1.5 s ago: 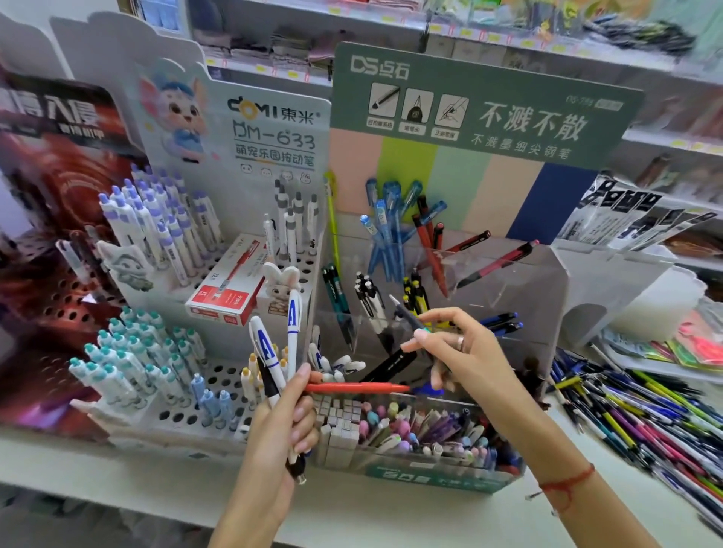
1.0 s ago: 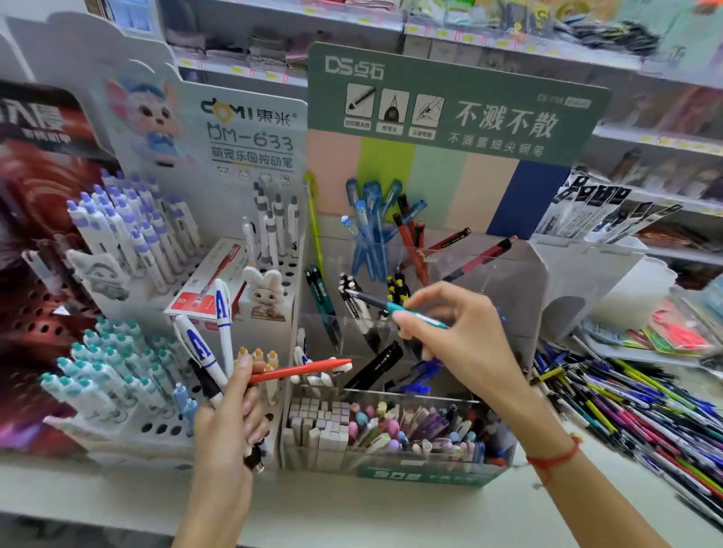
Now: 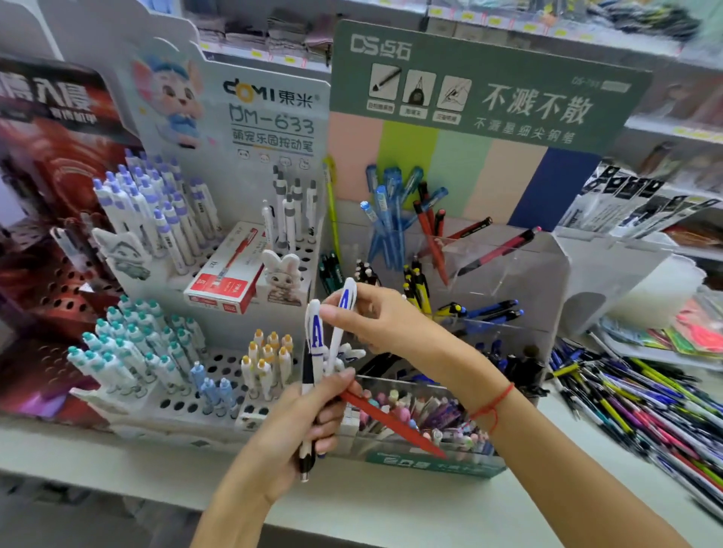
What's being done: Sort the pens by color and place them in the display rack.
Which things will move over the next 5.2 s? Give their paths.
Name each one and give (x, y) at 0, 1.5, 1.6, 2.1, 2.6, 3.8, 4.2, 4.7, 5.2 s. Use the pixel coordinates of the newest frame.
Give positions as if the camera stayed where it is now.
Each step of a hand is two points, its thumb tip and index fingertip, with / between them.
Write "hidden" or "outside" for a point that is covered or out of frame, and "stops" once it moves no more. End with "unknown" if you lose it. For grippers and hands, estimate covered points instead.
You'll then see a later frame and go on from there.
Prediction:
pair of white pens with blue clips: (329, 331) (524, 341) (494, 354) (467, 362) (467, 362) (467, 362) (467, 362) (467, 362) hidden
red pen: (390, 421) (417, 375) (413, 370) (426, 352) (507, 241) hidden hidden hidden hidden
white pen with black grip: (307, 412) (349, 373) (344, 370) (350, 360) (359, 328) (374, 319) (407, 284) (473, 263) (383, 291)
left hand: (355, 377)/(360, 400) (385, 358)/(400, 367) (381, 356)/(396, 360) (384, 342)/(401, 341) (373, 311)/(392, 324) (371, 315)/(377, 301) (387, 281)/(377, 276) (413, 304)/(408, 284) (369, 275)/(367, 262)
right hand: (319, 308)/(322, 316) (527, 309)/(528, 330) (481, 326)/(497, 345) (473, 337)/(469, 325) (479, 260)/(480, 236) (419, 288)/(418, 290) (434, 304)/(424, 294) (499, 259)/(490, 263) (384, 287)/(393, 287)

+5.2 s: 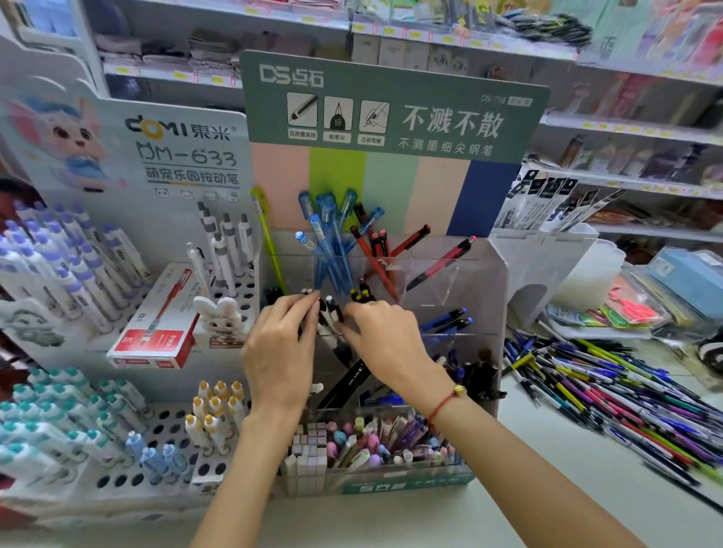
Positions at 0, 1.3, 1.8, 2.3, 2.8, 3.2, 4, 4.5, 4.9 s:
red pen with black clip: hidden (494, 372) (517, 380) (546, 404) (533, 412) (526, 413) (568, 398) (586, 384) (585, 377)
yellow and black pen: hidden (527, 363) (527, 363) (503, 391) hidden hidden (596, 450) (583, 453) (543, 465)
white pen with black grip: hidden hidden hidden hidden hidden hidden (593, 437) (552, 449) (506, 462)
red pen: hidden hidden hidden hidden (668, 441) (612, 406) (585, 395) (594, 374) (595, 365)
white pen with blue tip: hidden hidden hidden hidden (672, 444) (622, 422) (590, 398) (595, 378) (582, 351)
slim black pen: hidden (672, 481) (603, 439) (643, 445) (693, 451) (635, 433) (598, 401) (608, 394) (625, 381)
left hand: (316, 306)/(314, 292) (513, 412)/(495, 383) (527, 401)/(517, 389) (531, 408)/(538, 378) (528, 409)/(516, 391) (515, 414)/(508, 416) (591, 406)/(604, 415) (612, 389)/(615, 410) (608, 388)/(604, 404)
right hand: (335, 315)/(346, 313) (708, 503)/(697, 492) (633, 466)/(642, 439) (668, 473)/(645, 444) (651, 420)/(653, 432) (610, 399)/(595, 398) (585, 379)/(573, 382) (590, 375)/(580, 385) (591, 366)/(582, 389)

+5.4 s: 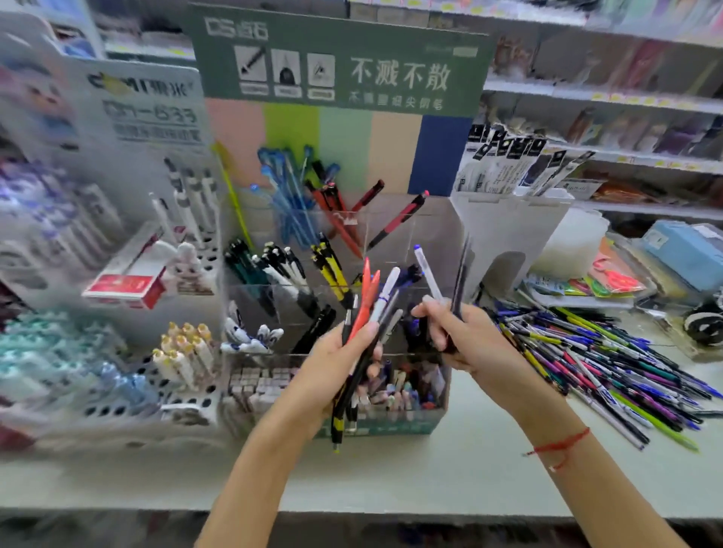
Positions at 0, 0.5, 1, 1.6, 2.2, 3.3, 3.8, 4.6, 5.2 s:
red pen with black clip: (361, 305) (281, 310) (281, 342) (304, 341) (371, 348) (296, 341) (294, 332) (222, 340) (207, 342)
yellow and black pen: (340, 412) (269, 426) (222, 443) (253, 451) (301, 462) (260, 447) (267, 443) (239, 454) (266, 417)
white pen with black grip: (354, 407) (276, 414) (271, 427) (264, 442) (315, 451) (271, 433) (277, 428) (244, 435) (255, 392)
red pen: (369, 303) (286, 301) (293, 331) (312, 331) (380, 338) (305, 327) (301, 321) (227, 331) (222, 354)
white pen with blue tip: (429, 279) (373, 277) (363, 343) (351, 359) (395, 354) (400, 318) (397, 348) stops
white pen with blue clip: (383, 296) (301, 301) (308, 337) (324, 333) (389, 343) (396, 314) (381, 322) hidden hidden
slim black pen: (458, 294) (409, 278) (359, 320) (389, 298) (421, 284) (416, 261) (417, 281) (305, 332) (300, 329)
black pen: (367, 356) (283, 365) (263, 393) (282, 393) (342, 408) (287, 376) (292, 373) (234, 385) (259, 364)
left hand: (378, 322)/(380, 341) (295, 326)/(308, 318) (296, 356)/(297, 369) (318, 359)/(323, 376) (376, 373)/(388, 382) (313, 355)/(324, 363) (309, 347)/(323, 351) (236, 346)/(262, 342) (236, 345)/(257, 337)
right hand: (426, 297)/(413, 320) (385, 285)/(379, 314) (371, 338)/(370, 354) (384, 310)/(373, 335) (420, 312)/(398, 315) (413, 285)/(412, 285) (427, 302)/(418, 291) (310, 323)/(314, 307) (275, 345)/(288, 372)

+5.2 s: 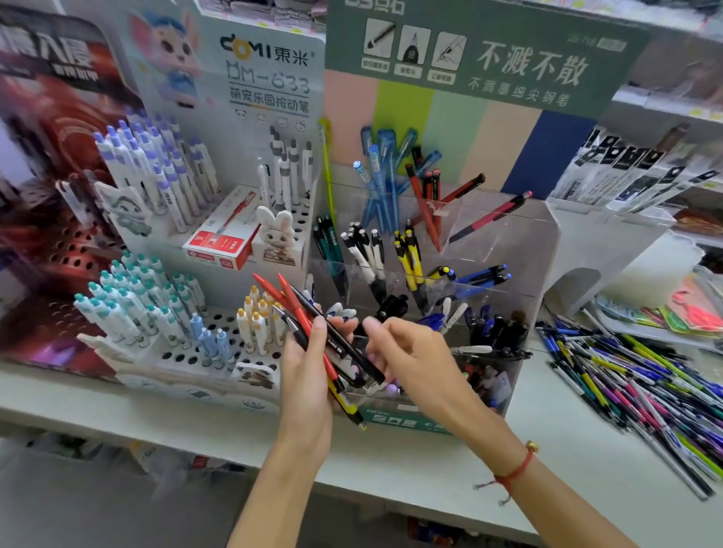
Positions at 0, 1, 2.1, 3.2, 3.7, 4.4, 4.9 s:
red pen with black clip: (294, 311) (298, 318) (249, 305) (308, 301) (328, 304) (377, 277) (523, 167)
yellow and black pen: (337, 393) (319, 374) (299, 349) (337, 359) (351, 346) (400, 317) (386, 302)
white pen with black grip: (333, 367) (330, 361) (433, 276) (380, 252) hidden hidden hidden
red pen: (306, 325) (294, 314) (267, 315) (314, 304) (334, 302) (389, 274) (535, 152)
black pen: (342, 341) (376, 319) (388, 315) hidden hidden hidden hidden
left hand: (321, 318)/(338, 314) (308, 311)/(323, 302) (286, 304)/(293, 296) (326, 308)/(341, 293) (338, 298)/(353, 279) (386, 274)/(416, 268) (372, 260)/(378, 273)
right hand: (363, 325)/(368, 353) (381, 311)/(381, 299) (462, 276)/(455, 269) (376, 259)/(374, 233) (368, 333)/(367, 341) (408, 294)/(407, 277) (552, 157)/(561, 142)

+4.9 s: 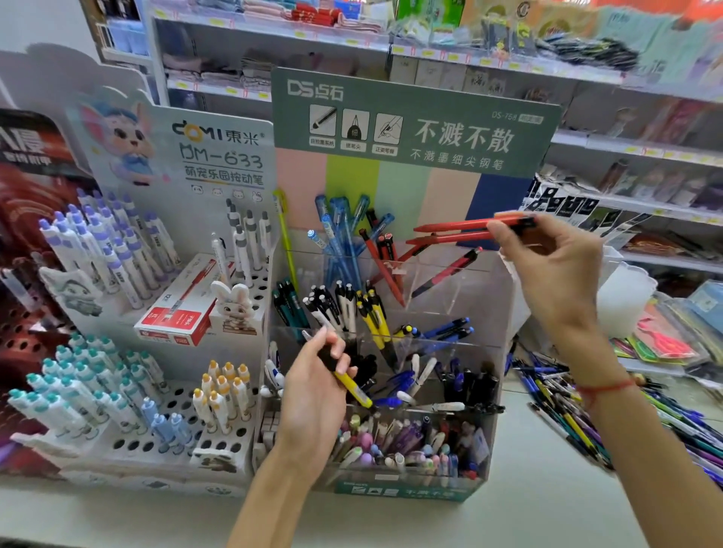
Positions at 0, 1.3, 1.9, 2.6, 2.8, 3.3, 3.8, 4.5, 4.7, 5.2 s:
red pen with black clip: (463, 237) (412, 248) hidden hidden hidden hidden hidden hidden hidden hidden
yellow and black pen: (345, 376) (430, 307) (387, 322) hidden hidden hidden hidden hidden hidden hidden
red pen: (472, 224) (403, 245) hidden hidden hidden hidden hidden hidden hidden hidden
bunch of purple, black and white pens: hidden hidden hidden hidden hidden hidden hidden hidden (648, 460) (676, 468)
left hand: (329, 332)/(336, 345) (357, 354)/(350, 327) (367, 354)/(357, 331) (580, 414)/(584, 392) (576, 428)/(571, 391) (569, 452)/(577, 420) (531, 431)/(508, 394) (563, 447)/(555, 443) (572, 424)/(570, 433) (580, 406)/(598, 426)
right hand: (491, 224)/(497, 210) (455, 295)/(446, 295) (395, 341)/(406, 304) (658, 488)/(664, 450) (639, 509)/(647, 468) (632, 477)/(638, 443) (560, 450)/(577, 423) (575, 432)/(574, 417) (600, 416)/(587, 419) (620, 435)/(609, 443)

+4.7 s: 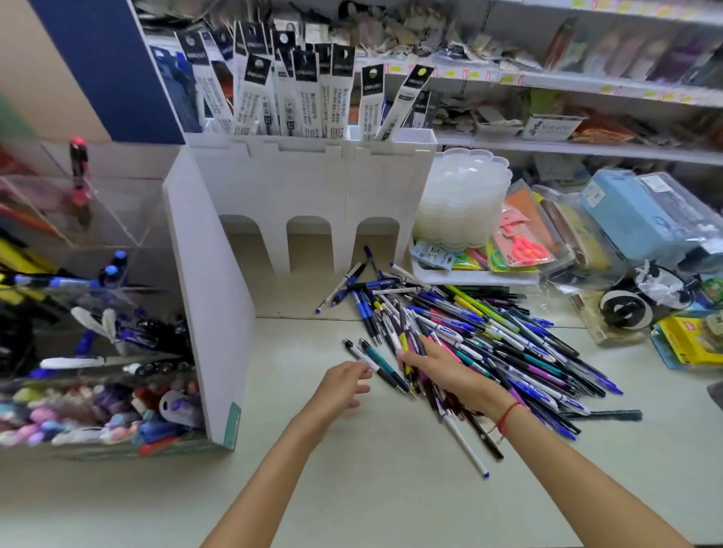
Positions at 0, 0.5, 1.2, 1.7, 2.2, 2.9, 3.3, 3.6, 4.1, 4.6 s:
bunch of yellow and black pens: (409, 359) (383, 377) (131, 399) outside outside outside outside stops
white pen with black grip: (371, 364) (357, 364) (135, 354) outside outside outside outside outside outside outside
bunch of purple, black and white pens: (435, 390) (425, 407) (167, 416) outside outside outside outside outside (19, 282) outside
left hand: (365, 357)/(372, 364) (357, 340)/(377, 360) (99, 329)/(128, 344) outside outside outside outside outside outside outside
right hand: (384, 348)/(393, 348) (370, 375)/(364, 383) (86, 406)/(94, 390) outside outside outside outside outside (6, 283)/outside outside

